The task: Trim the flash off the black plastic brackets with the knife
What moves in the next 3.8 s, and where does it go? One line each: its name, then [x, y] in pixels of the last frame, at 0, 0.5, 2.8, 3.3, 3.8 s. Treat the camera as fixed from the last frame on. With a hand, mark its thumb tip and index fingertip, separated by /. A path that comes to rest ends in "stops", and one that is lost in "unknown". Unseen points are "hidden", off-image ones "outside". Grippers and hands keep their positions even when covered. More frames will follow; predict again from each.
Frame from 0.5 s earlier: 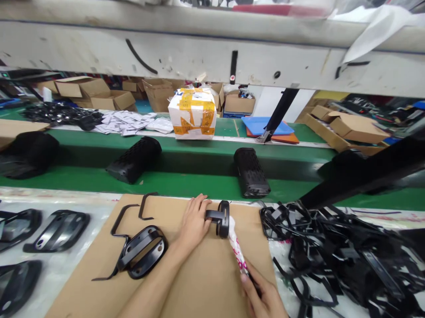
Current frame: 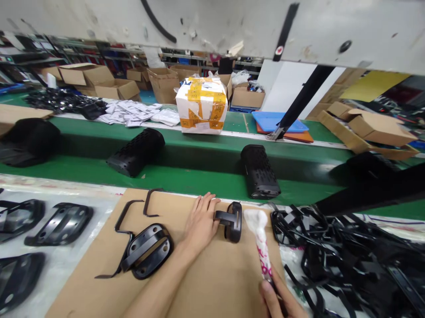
black plastic bracket with handle: [231, 222] [231, 222] hidden [209, 220] [227, 226]

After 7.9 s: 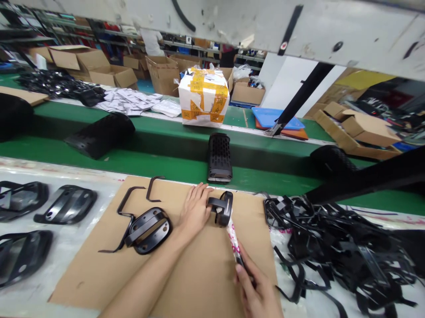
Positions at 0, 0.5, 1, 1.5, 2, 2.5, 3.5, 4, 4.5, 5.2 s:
black plastic bracket with handle: [222, 208] [219, 216] [215, 225] [219, 228] [228, 227] [229, 230] [234, 226] [6, 217] outside outside
hammer with white wrapped head: [238, 256] [250, 241] [255, 234] [243, 234] [228, 197] stops
black plastic bracket with handle: [68, 205] [68, 205] [68, 205] [68, 205] [68, 205] [68, 205] [68, 205] [68, 205] [68, 205] [56, 199]
right hand: [237, 264]/[235, 247] [249, 249]/[246, 231] [254, 244]/[253, 226] [242, 234]/[237, 221] [234, 213]/[230, 206] [228, 208]/[224, 202] [229, 210]/[229, 200] [225, 211]/[224, 207] stops

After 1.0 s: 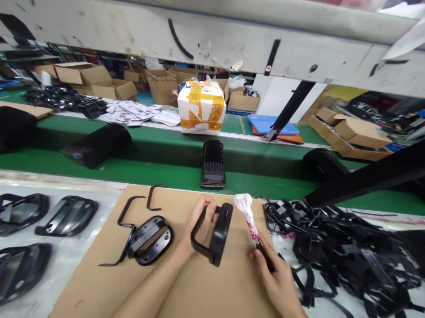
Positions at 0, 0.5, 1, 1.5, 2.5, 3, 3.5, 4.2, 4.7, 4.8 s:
black plastic bracket with handle: [216, 233] [220, 236] [229, 235] [229, 238] [235, 233] [29, 225] outside outside stops
hammer with white wrapped head: [257, 241] [244, 241] [228, 204] stops
black plastic bracket with handle: [69, 216] [69, 216] [69, 216] [69, 216] [69, 216] [69, 216] [69, 216] [59, 211] [53, 217] [53, 217]
left hand: [217, 203]/[214, 210] [221, 208]/[217, 206] [226, 213]/[222, 202] [222, 208]/[221, 229] [230, 212]/[222, 228] outside unknown
right hand: [256, 252]/[254, 233] [243, 242]/[238, 228] [234, 220]/[230, 213] [228, 215]/[224, 209] [229, 217]/[230, 207] [226, 218]/[225, 215] [227, 216]/[226, 214] [226, 216]/[224, 215] stops

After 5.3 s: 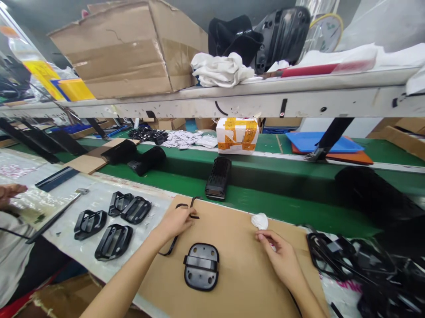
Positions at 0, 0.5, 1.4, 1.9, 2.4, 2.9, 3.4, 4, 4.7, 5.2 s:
black slotted bracket plate: [201, 267] [201, 267] [212, 259] [230, 240] [246, 222] [246, 224] [267, 238] [268, 244] stops
black U-shaped handle strip: [193, 206] [238, 257] [259, 217] [255, 219] [241, 225] [242, 228] [246, 237] [250, 240] [248, 238] [247, 242]
left hand: [195, 220]/[197, 216] [233, 240]/[223, 244] [211, 249]/[206, 256] unknown
right hand: [259, 235]/[256, 236] [254, 259]/[250, 239] [274, 229]/[266, 227] [268, 243]/[259, 235] [257, 245]/[246, 239] [253, 246]/[244, 242] [262, 249]/[270, 218] [257, 252]/[268, 222] [257, 251]/[268, 221] [263, 254]/[267, 221]

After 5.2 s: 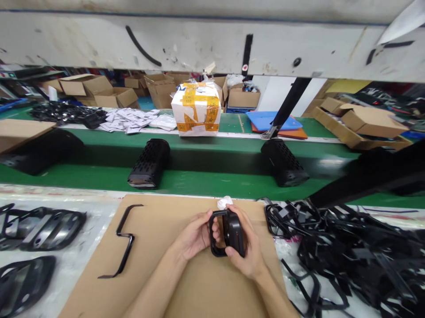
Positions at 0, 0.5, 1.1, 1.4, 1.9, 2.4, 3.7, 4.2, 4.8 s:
hammer with white wrapped head: [226, 203] [226, 203] [226, 203] [226, 203] [252, 256] [244, 277] [258, 270] [254, 262] [243, 246]
black slotted bracket plate: [233, 233] [252, 225] [250, 226] [221, 220] [215, 232] [222, 226] [225, 223] [200, 229] [228, 223]
black U-shaped handle strip: [212, 233] [232, 219] [229, 217] [207, 212] [203, 223] [209, 222] [213, 219] [180, 217] [209, 224]
left hand: [213, 210]/[215, 222] [226, 220]/[230, 233] [231, 229]/[232, 233] [212, 216]/[209, 228] [201, 215]/[204, 213] [206, 222]/[207, 203] [204, 222]/[208, 204] [211, 224]/[214, 220] [205, 215]/[215, 216]
right hand: [227, 247]/[230, 209] [252, 234]/[258, 203] [239, 236]/[252, 204] [224, 246]/[233, 206] [245, 241]/[243, 243] [243, 274]/[237, 281] [249, 273]/[247, 267] [239, 262]/[245, 259] [230, 238]/[232, 242]

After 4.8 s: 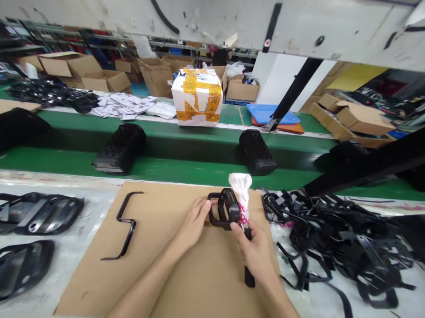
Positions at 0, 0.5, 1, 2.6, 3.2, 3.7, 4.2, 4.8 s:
hammer with white wrapped head: [246, 228] [245, 226] [253, 247] [241, 254] [259, 256] [247, 247] [255, 248] [255, 248]
black slotted bracket plate: [229, 208] [229, 221] [226, 211] [226, 212] [226, 211] [220, 221] [210, 237] [219, 229]
black U-shaped handle strip: [211, 209] [214, 217] [214, 208] [215, 208] [214, 207] [203, 219] [185, 237] [200, 222]
left hand: [208, 201]/[216, 202] [213, 211]/[209, 213] [207, 209]/[210, 194] stops
right hand: [233, 221]/[233, 226] [233, 217]/[235, 227] [249, 257]/[246, 251] [242, 253]/[238, 246] [254, 253]/[245, 246] [243, 245]/[237, 236] [218, 226]/[214, 207] [222, 213]/[218, 205]

